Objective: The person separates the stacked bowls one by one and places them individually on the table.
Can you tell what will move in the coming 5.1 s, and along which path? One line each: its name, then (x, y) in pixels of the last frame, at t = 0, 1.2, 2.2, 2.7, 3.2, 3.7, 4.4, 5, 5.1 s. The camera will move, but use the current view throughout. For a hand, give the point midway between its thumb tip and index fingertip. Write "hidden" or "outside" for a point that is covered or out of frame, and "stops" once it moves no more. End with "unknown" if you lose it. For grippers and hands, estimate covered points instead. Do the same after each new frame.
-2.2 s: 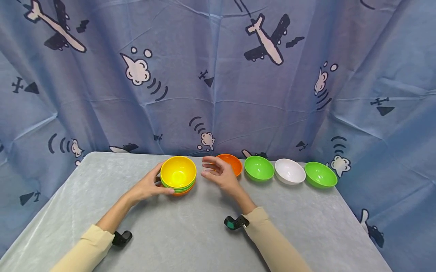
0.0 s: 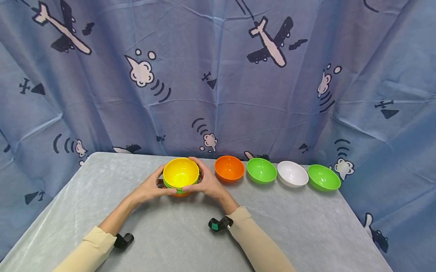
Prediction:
yellow bowl: (181, 173) (203, 167) (230, 185) (236, 197) (232, 199) stops
right hand: (194, 171) (216, 166) (242, 183) (248, 195) (245, 198) (251, 195) (252, 168) (230, 160) (227, 159)

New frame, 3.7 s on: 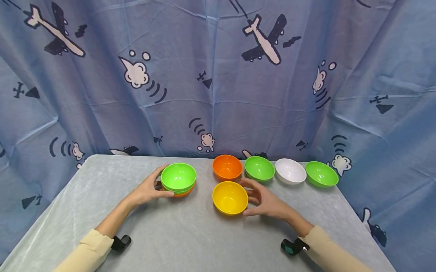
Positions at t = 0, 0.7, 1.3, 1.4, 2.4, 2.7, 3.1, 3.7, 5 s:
right hand: (249, 193) (249, 167) (226, 159) (224, 158) (191, 167) (191, 169) (192, 172) (191, 175) (192, 169)

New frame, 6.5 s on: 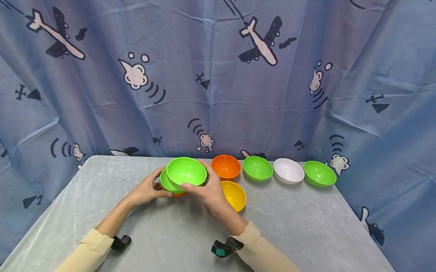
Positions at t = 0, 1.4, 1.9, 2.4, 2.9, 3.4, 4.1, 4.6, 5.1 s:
green bowl: (186, 172) (246, 175) (265, 190) (264, 197) stops
right hand: (197, 170) (256, 173) (275, 188) (275, 192) (267, 172) (212, 177) (191, 176) stops

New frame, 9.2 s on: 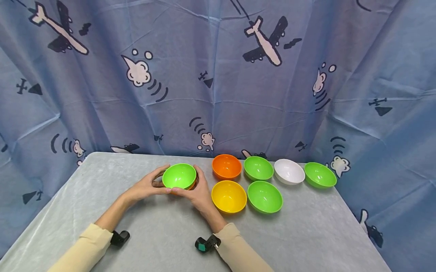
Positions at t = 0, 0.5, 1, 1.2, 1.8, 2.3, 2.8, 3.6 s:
green bowl: (179, 177) (179, 177) (180, 173) (181, 170) (199, 165) (232, 168) (294, 182) (303, 201)
right hand: (192, 175) (189, 176) (191, 172) (191, 168) (210, 165) (244, 168) (303, 181) (313, 200)

